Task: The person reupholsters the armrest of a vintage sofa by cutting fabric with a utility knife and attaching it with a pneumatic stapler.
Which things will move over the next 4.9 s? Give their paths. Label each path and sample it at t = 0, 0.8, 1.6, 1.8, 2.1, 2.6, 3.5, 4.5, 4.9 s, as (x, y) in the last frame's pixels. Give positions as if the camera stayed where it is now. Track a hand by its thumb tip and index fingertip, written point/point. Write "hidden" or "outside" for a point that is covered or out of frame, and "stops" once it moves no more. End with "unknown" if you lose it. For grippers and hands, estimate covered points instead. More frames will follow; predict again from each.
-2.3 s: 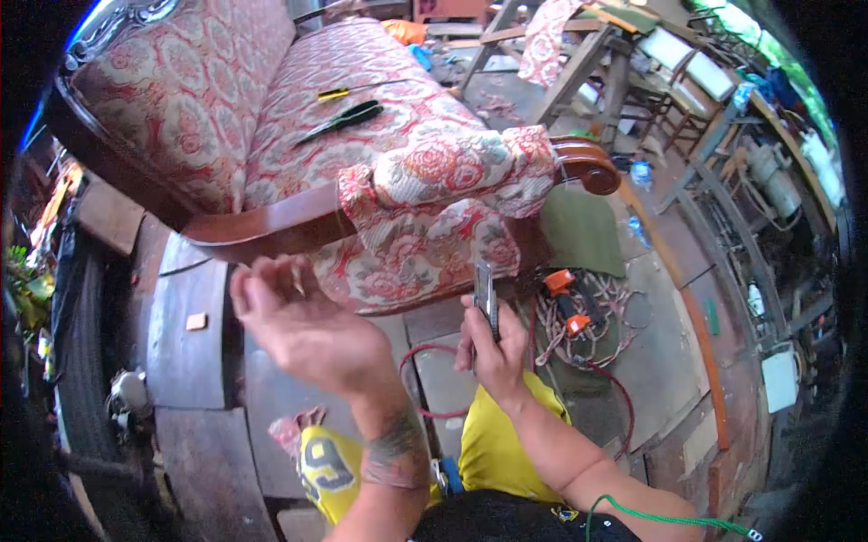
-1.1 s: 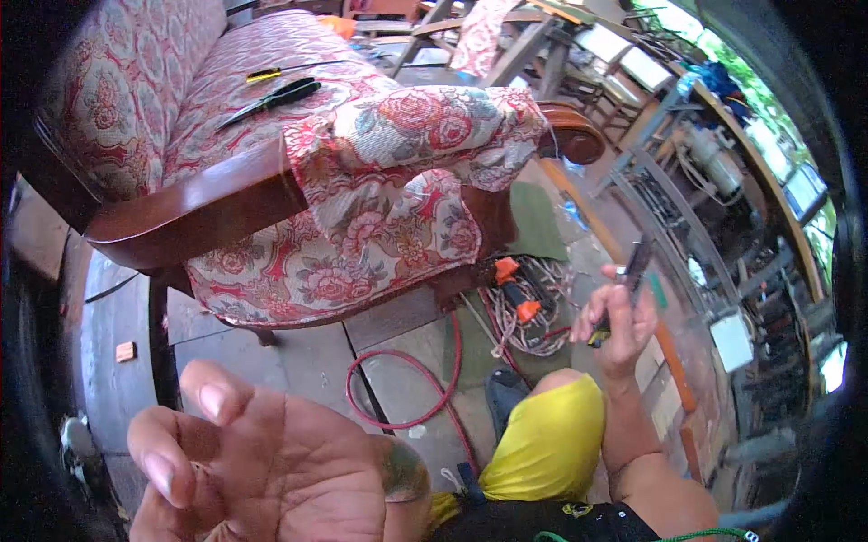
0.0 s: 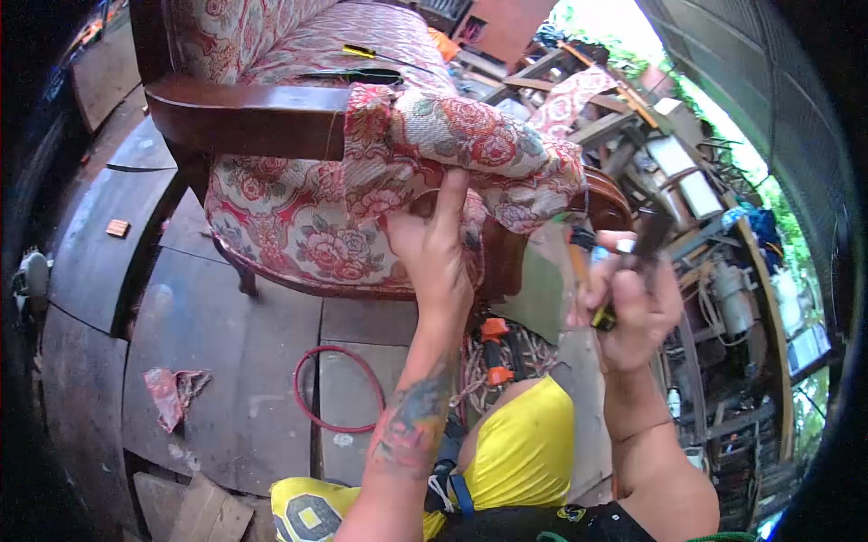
utility knife: (629, 264) (516, 201) (504, 186) (502, 185) (499, 185) (506, 183) (499, 179) (515, 180) (564, 194)
floral armrest fabric: (454, 152) (444, 160) (429, 154) (427, 148) (431, 147) (431, 151) (426, 149) (432, 146) (443, 154)
left hand: (452, 178)/(438, 175) (431, 176)/(423, 169) (434, 178)/(425, 166) (433, 178)/(427, 165) (433, 177)/(430, 165) (435, 175)/(428, 164) (424, 175)/(421, 164) (426, 174)/(414, 164) (428, 184)/(422, 168)
right hand: (625, 269)/(602, 231) (536, 226)/(524, 183) (524, 209)/(518, 180) (523, 209)/(516, 178) (525, 207)/(521, 188) (537, 211)/(536, 190) (518, 199)/(521, 181) (539, 204)/(544, 189) (554, 211)/(557, 195)

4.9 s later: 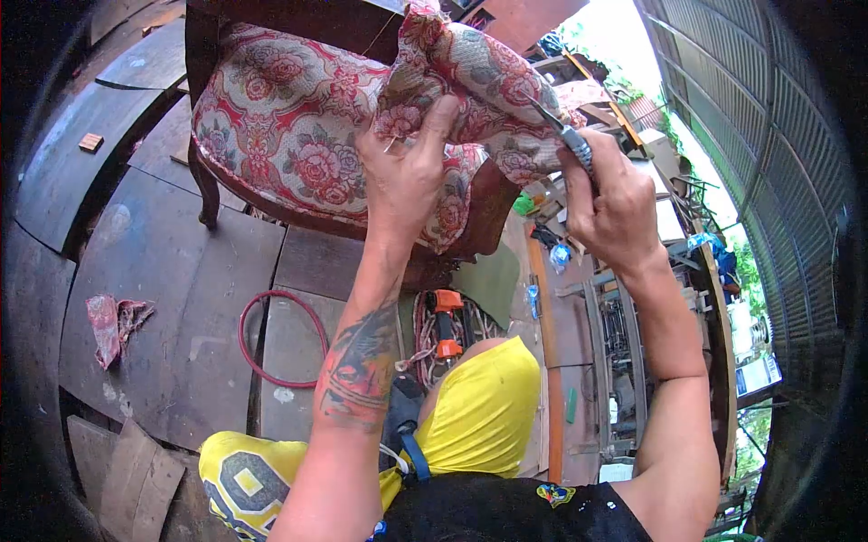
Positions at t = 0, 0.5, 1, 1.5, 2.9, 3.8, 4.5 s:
utility knife: (575, 144) (534, 139) (517, 115) (505, 110) (517, 122) (512, 123) (495, 106)
floral armrest fabric: (468, 88) (465, 78) (465, 72) (454, 73) (463, 77) (463, 71) (456, 70)
left hand: (450, 108)/(446, 95) (459, 101)/(452, 88) (436, 94)/(430, 83) (434, 91)/(432, 79) (434, 91)/(430, 81) (432, 85)/(426, 75) (419, 93)/(423, 72)
right hand: (562, 158)/(570, 142) (531, 155)/(540, 137) (519, 137)/(532, 121) (507, 135)/(524, 125) (531, 147)/(543, 131) (512, 146)/(529, 136) (495, 129)/(512, 123)

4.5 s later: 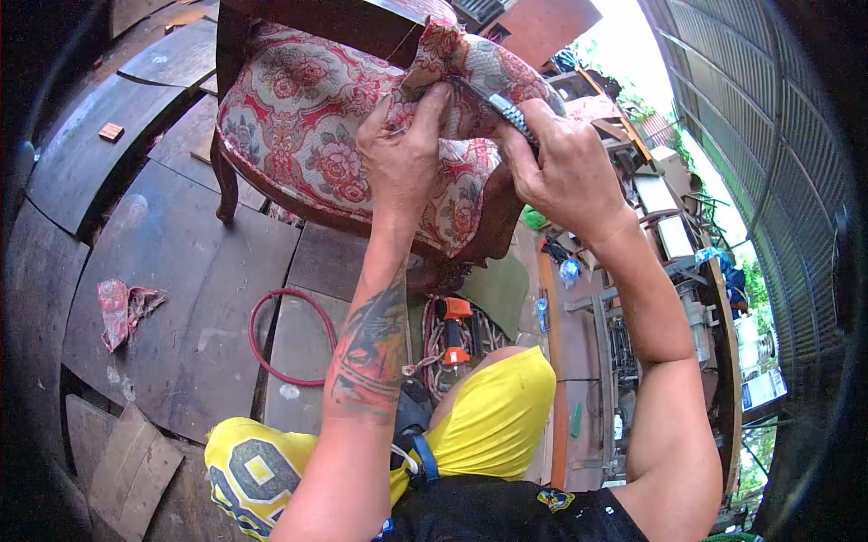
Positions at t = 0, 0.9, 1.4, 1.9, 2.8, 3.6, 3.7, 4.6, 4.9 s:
utility knife: (507, 112) (517, 121) (558, 148) (506, 122) (493, 115) (505, 121) (503, 118) (538, 194) (524, 171)
floral armrest fabric: (472, 79) (474, 78) (483, 84) (486, 81) (477, 75) (475, 76) (483, 78) (488, 95) (492, 90)
left hand: (438, 99)/(442, 79) (451, 96)/(445, 85) (441, 91)/(435, 84) (429, 78)/(415, 83) (436, 81)/(429, 79) (432, 79)/(425, 76) (432, 81)/(429, 74) (435, 86)/(424, 77) (444, 80)/(431, 71)
right hand: (507, 134)/(523, 128) (521, 143)/(542, 141) (551, 165)/(558, 158) (494, 140)/(508, 135) (487, 136)/(509, 140) (511, 144)/(527, 137) (510, 143)/(529, 141) (523, 201)/(527, 199) (511, 180)/(518, 169)

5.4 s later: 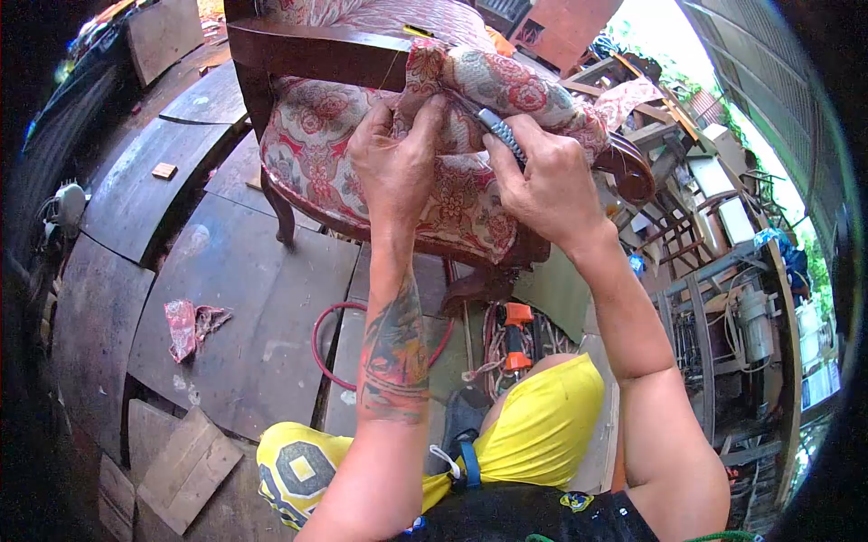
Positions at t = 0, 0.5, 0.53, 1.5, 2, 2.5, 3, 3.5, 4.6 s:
utility knife: (498, 129) (498, 127) (497, 127) (509, 129) (564, 150) (510, 141) (498, 127) (497, 126) (505, 127)
left hand: (435, 101)/(428, 94) (437, 102)/(431, 94) (437, 103)/(430, 94) (440, 103)/(430, 103) (441, 103)/(444, 94) (439, 99)/(434, 103) (442, 106)/(419, 109) (439, 104)/(424, 111) (443, 103)/(427, 109)
right hand: (491, 143)/(507, 139) (491, 140)/(507, 139) (491, 140)/(507, 139) (516, 149)/(529, 140) (546, 158)/(547, 162) (502, 151)/(512, 130) (493, 140)/(503, 125) (491, 139)/(500, 124) (510, 146)/(518, 130)

